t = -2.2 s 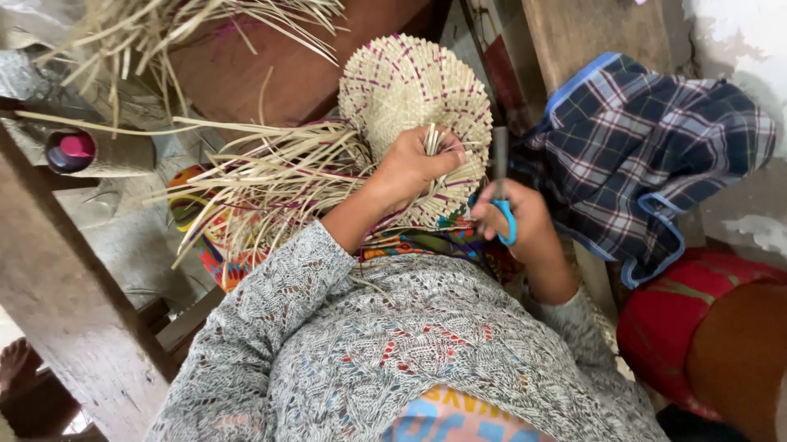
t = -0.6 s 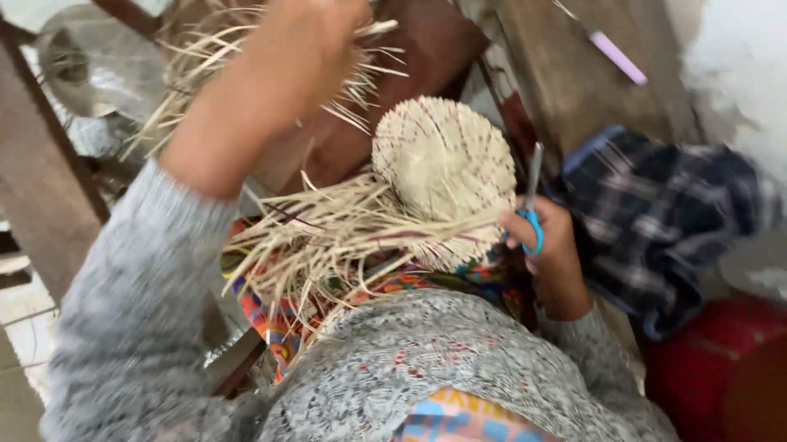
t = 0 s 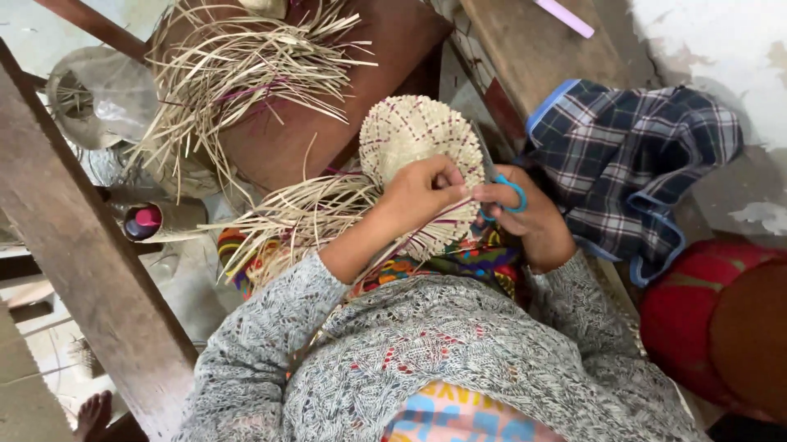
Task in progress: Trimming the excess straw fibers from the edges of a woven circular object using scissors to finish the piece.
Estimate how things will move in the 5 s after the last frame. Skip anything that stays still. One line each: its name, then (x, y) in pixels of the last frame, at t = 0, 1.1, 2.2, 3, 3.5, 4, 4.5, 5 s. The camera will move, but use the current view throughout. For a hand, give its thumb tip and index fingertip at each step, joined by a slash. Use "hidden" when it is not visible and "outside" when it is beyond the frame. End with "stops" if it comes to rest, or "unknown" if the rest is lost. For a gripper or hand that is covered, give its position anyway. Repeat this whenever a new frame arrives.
blue-handled scissors: (492, 173) (488, 216) (491, 211) (506, 192) (508, 183) (496, 228) (491, 215) (515, 205)
left hand: (465, 196)/(459, 188) (459, 192)/(460, 190) (464, 199)/(465, 195) (455, 182)/(455, 183) (467, 195)/(467, 190) stops
right hand: (473, 194)/(473, 191) (492, 233)/(480, 242) (502, 226)/(484, 235) (477, 205)/(483, 198) (481, 200)/(486, 192) (500, 258)/(491, 258) (506, 229)/(486, 239) (486, 220)/(494, 214)

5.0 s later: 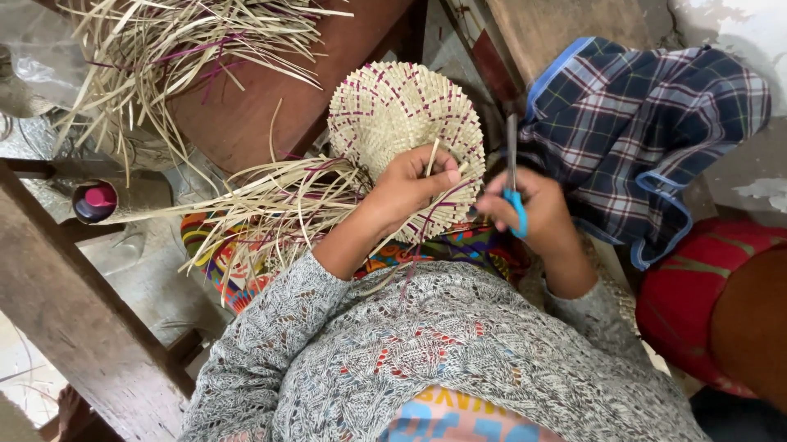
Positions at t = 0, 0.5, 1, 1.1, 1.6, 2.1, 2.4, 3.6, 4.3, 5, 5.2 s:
blue-handled scissors: (512, 184) (503, 167) (505, 163) (506, 165) (495, 212) (490, 202) (491, 196) (498, 217) (492, 214) (503, 200) (500, 184)
right hand: (479, 201)/(488, 194) (468, 182)/(482, 171) (470, 181)/(484, 167) (470, 185)/(485, 169) (510, 226)/(482, 237) (501, 216)/(480, 224) (490, 212)/(481, 222) (500, 250)/(485, 245) (502, 234)/(480, 238) (480, 223)/(484, 219) (468, 197)/(480, 191)

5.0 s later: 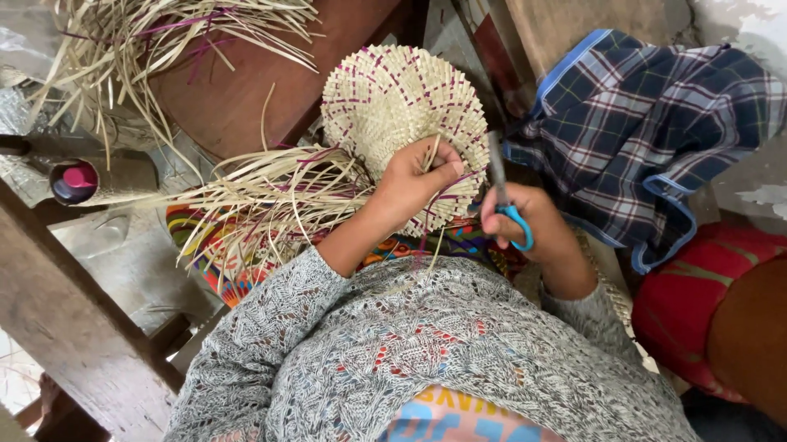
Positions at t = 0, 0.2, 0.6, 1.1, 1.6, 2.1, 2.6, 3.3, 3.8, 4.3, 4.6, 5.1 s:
blue-handled scissors: (502, 198) (499, 181) (501, 169) (506, 169) (488, 215) (483, 200) (500, 198) (497, 168) (495, 167) (486, 170) (498, 182) (485, 222)
bunch of straw offcuts with a purple strand: (429, 160) (434, 165) (441, 171) (431, 157) (429, 159) (430, 161) (432, 165) (431, 172) stops
left hand: (460, 170)/(460, 165) (461, 164)/(458, 163) (465, 182)/(462, 171) (460, 170)/(460, 167) (458, 172)/(458, 166) (460, 176)/(459, 170) (461, 174)/(461, 167) (456, 176)/(452, 167) (449, 177)/(437, 184) (452, 181)/(450, 177) stops
right hand: (478, 221)/(481, 216) (466, 193)/(479, 187) (474, 187)/(479, 184) (469, 187)/(477, 178) (491, 240)/(475, 239) (485, 223)/(472, 223) (476, 217)/(483, 211) (468, 190)/(474, 186) (466, 189)/(473, 186) (459, 190)/(466, 187) (463, 205)/(470, 191) (488, 249)/(469, 247)

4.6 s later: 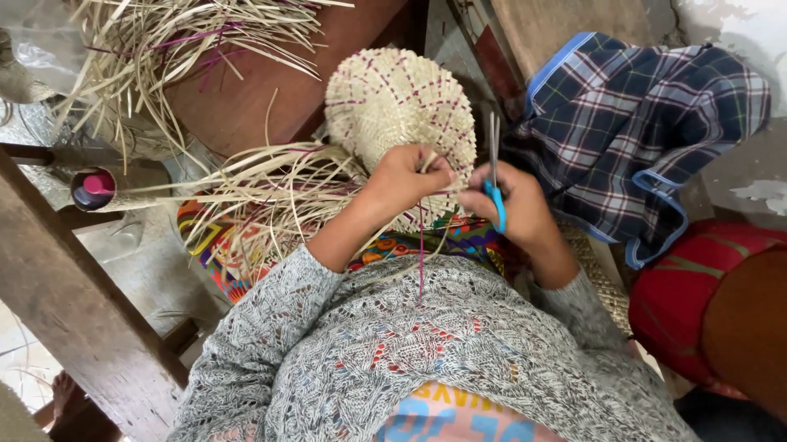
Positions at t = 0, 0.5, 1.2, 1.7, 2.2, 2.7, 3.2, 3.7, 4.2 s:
blue-handled scissors: (494, 179) (481, 217) (470, 206) (503, 177) (496, 168) (499, 173) (497, 166) (505, 145) (516, 162)
round woven straw piece with purple pattern: (401, 135) (398, 136) (395, 136) (401, 136) (411, 140) (415, 146) (408, 142) (408, 132) (405, 134)
bunch of straw offcuts with a purple strand: (425, 166) (424, 169) (424, 171) (421, 172) outside hidden hidden hidden hidden
left hand: (452, 177)/(450, 174) (454, 180)/(450, 174) (452, 183)/(451, 176) (449, 181)/(448, 173) (242, 39)/(242, 36) outside (249, 67)/(285, 6) (456, 185)/(443, 181) (459, 171)/(456, 167)
right hand: (460, 202)/(467, 189) (484, 243)/(467, 243) (466, 226)/(456, 231) (469, 188)/(482, 183) (470, 180)/(479, 187) (470, 184)/(484, 195) (467, 181)/(479, 186) (475, 161)/(485, 159) (481, 175)/(484, 175)

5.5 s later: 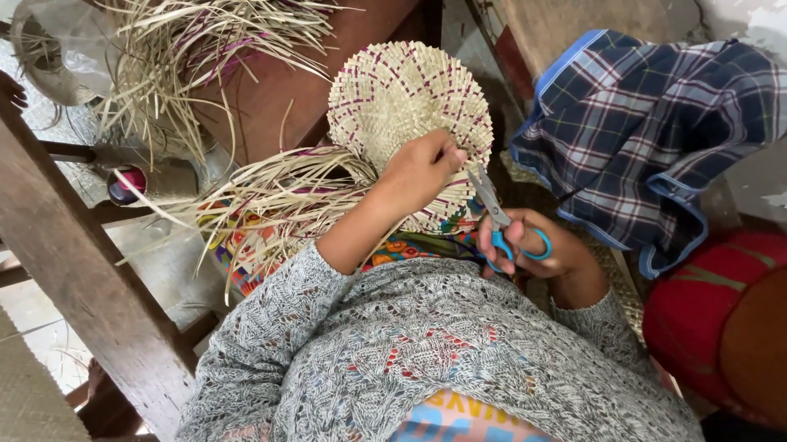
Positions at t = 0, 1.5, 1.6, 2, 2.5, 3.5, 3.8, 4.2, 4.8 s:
blue-handled scissors: (497, 216) (505, 187) (497, 178) (503, 175) (500, 172) (482, 218) (477, 211) (474, 209) (499, 170)
left hand: (461, 160)/(455, 166) (444, 177)/(448, 175) (443, 181)/(447, 180) (440, 186)/(437, 189) (442, 190)/(444, 184) (457, 183)/(454, 183) (455, 181)/(456, 183) (455, 182)/(457, 182) (445, 169)/(438, 177)
right hand: (516, 227)/(480, 245) (474, 202)/(484, 194) (463, 195)/(475, 191) (467, 198)/(478, 191) (465, 195)/(481, 187) (489, 243)/(468, 243) (472, 234)/(459, 232) (472, 230)/(460, 232) (466, 189)/(479, 179)

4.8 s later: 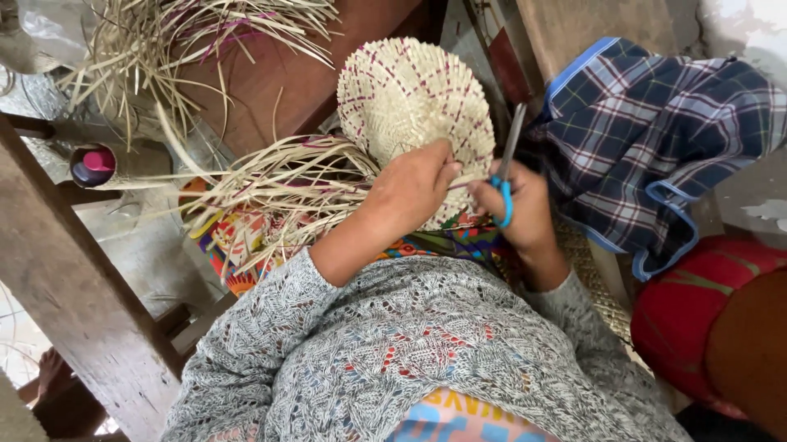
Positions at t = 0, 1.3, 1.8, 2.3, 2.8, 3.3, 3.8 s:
blue-handled scissors: (503, 172) (483, 189) (484, 188) (506, 168) (522, 160) (512, 164) (489, 214)
round woven straw piece with purple pattern: (416, 128) (402, 124) (403, 123) (399, 127) (413, 127) (403, 130) (405, 130)
left hand: (456, 168)/(446, 175) (457, 161)/(459, 160) (461, 162)/(462, 161) (459, 155)/(460, 158) (455, 156)/(443, 158) (462, 161)/(464, 160) (460, 164)/(463, 161)
right hand: (469, 189)/(482, 180) (491, 204)/(464, 211) (488, 205)/(468, 212) (468, 180)/(481, 169) (476, 176)/(496, 163) (475, 179)/(493, 165) (490, 242)/(473, 233)

